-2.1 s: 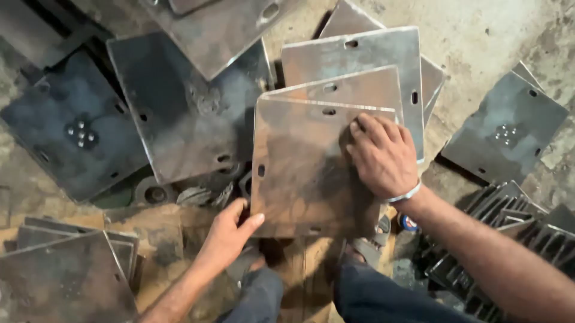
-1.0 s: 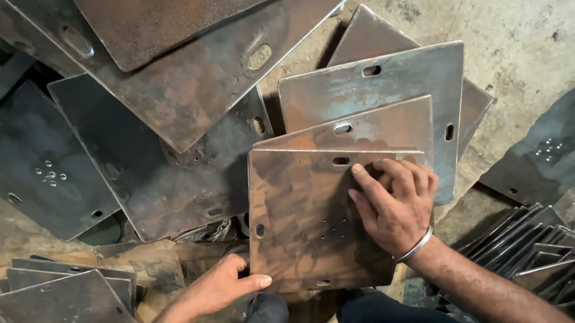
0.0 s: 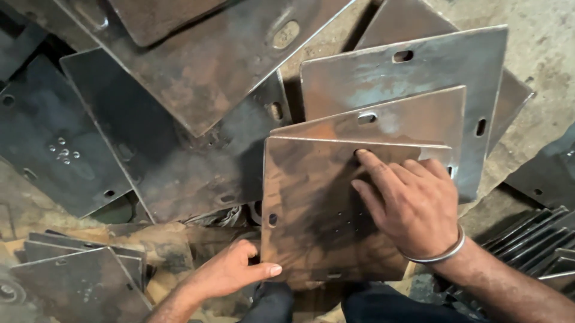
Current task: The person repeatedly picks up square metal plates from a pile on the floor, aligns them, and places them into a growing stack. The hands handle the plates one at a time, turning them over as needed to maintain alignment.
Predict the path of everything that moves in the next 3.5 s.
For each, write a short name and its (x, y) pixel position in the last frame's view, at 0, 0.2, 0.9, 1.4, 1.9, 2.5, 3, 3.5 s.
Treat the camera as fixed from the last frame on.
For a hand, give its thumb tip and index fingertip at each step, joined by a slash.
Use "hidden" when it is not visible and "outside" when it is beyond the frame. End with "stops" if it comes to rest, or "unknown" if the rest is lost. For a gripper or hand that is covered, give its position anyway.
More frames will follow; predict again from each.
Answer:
left hand: (276, 271)/(267, 270) (277, 270)/(267, 266) (267, 223)/(253, 216) (268, 217)/(255, 227) (267, 230)/(260, 199) stops
right hand: (358, 184)/(360, 150) (355, 184)/(361, 148) (365, 168)/(371, 145) (361, 172)/(368, 164) (355, 194)/(365, 183) (351, 194)/(360, 176) stops

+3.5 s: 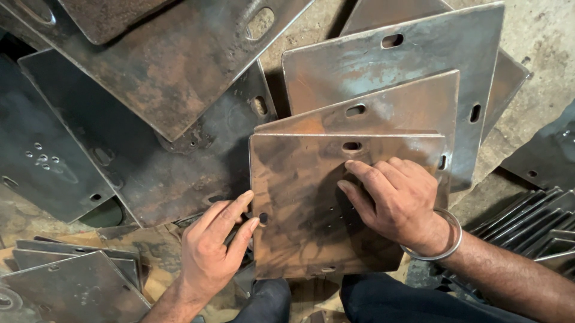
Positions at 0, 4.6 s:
rusty square steel plate with dark streaks: (341, 206) (334, 197)
left hand: (255, 223)/(250, 193) (310, 276)/(308, 269)
right hand: (343, 182)/(352, 164) (373, 106)/(382, 98)

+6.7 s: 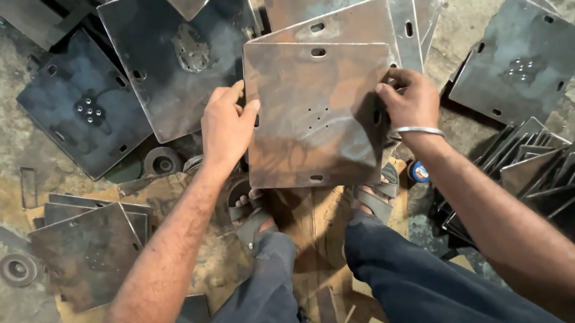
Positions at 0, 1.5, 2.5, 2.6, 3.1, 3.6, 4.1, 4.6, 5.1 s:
rusty square steel plate with dark streaks: (317, 116) (318, 109) (321, 112) (321, 112) (316, 102) (316, 104) (317, 111) (317, 120) (315, 119)
left hand: (255, 106)/(243, 81) (249, 87)/(239, 63) (249, 87)/(243, 69) (247, 95)/(243, 76) (252, 119)/(247, 103) (254, 126)/(249, 111) (254, 129)/(247, 113) (257, 126)/(248, 125) (257, 127)/(246, 135)
right hand: (380, 86)/(390, 75) (383, 80)/(388, 74) (388, 84)/(392, 77) (390, 86)/(393, 80) (386, 114)/(386, 103) (385, 121)/(387, 113) (382, 120)/(380, 119) (381, 112)/(384, 108) (374, 82)/(381, 83)

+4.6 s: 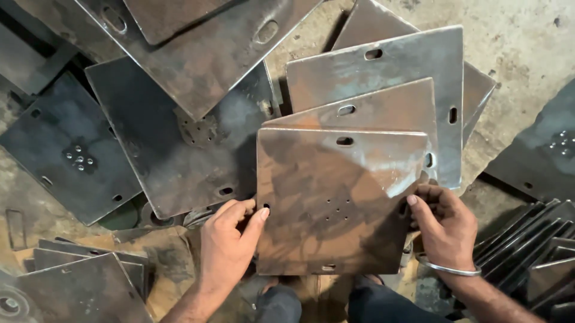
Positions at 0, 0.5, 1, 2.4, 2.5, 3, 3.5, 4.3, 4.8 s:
rusty square steel plate with dark streaks: (336, 204) (335, 203) (333, 204) (340, 195) (341, 196) (337, 193) (337, 193) (338, 197) (338, 188)
left hand: (264, 212)/(254, 205) (265, 208)/(251, 218) (264, 208)/(251, 220) (275, 252)/(249, 243) (274, 255)/(249, 245) (272, 253)/(250, 244) (270, 253)/(251, 245) (271, 257)/(252, 243) (261, 256)/(248, 232)
right hand: (412, 199)/(416, 191) (411, 162)/(418, 163) (409, 163)/(418, 165) (386, 256)/(402, 246) (385, 259)/(403, 251) (385, 255)/(401, 247) (382, 260)/(401, 246) (383, 264)/(400, 247) (361, 278)/(360, 250)

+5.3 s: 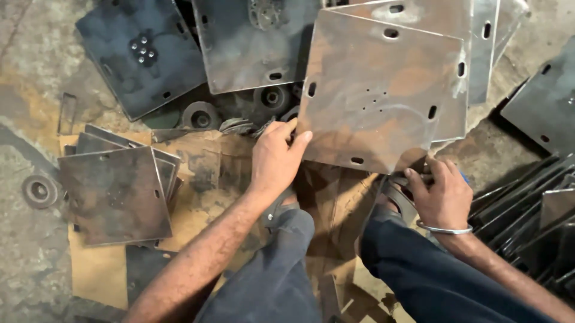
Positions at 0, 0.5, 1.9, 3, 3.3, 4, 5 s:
rusty square steel plate with dark streaks: (375, 97) (370, 112) (122, 197) (128, 207) stops
brown square steel plate with dark center spot: hidden hidden outside outside outside (387, 117) (386, 121)
left hand: (309, 134)/(297, 119) (304, 140)/(295, 143) (124, 170)/(121, 186) outside outside (344, 158)/(309, 111) (305, 147)/(293, 122)
right hand: (407, 173)/(426, 160) (416, 185)/(422, 182) (378, 208)/(371, 199) (373, 223)/(366, 212) (388, 205)/(379, 192) (455, 150)/(438, 133) (456, 164)/(479, 152)

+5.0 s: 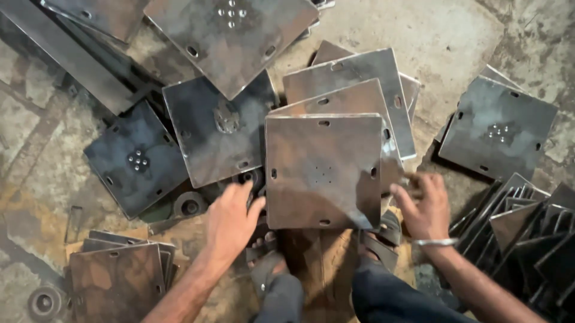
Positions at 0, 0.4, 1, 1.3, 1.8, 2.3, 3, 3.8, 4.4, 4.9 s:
brown square steel plate with dark center spot: (323, 172) (322, 165) (319, 167) (320, 166) (321, 164) (308, 160) (302, 168) (329, 169) (318, 166) (318, 164)
left hand: (265, 206)/(253, 187) (277, 231)/(262, 200) (277, 230)/(261, 203) (276, 230)/(261, 203) (278, 228)/(264, 205) (251, 231)/(243, 207) (262, 236)/(247, 209) (291, 211)/(273, 184) (284, 231)/(258, 194) (321, 228)/(326, 205)
right hand: (388, 194)/(404, 182) (367, 229)/(383, 192) (368, 230)/(382, 192) (366, 229)/(381, 192) (367, 228)/(383, 192) (368, 229)/(389, 196) (356, 215)/(372, 191) (378, 202)/(390, 187) (370, 173)/(382, 146) (342, 134)/(348, 107)

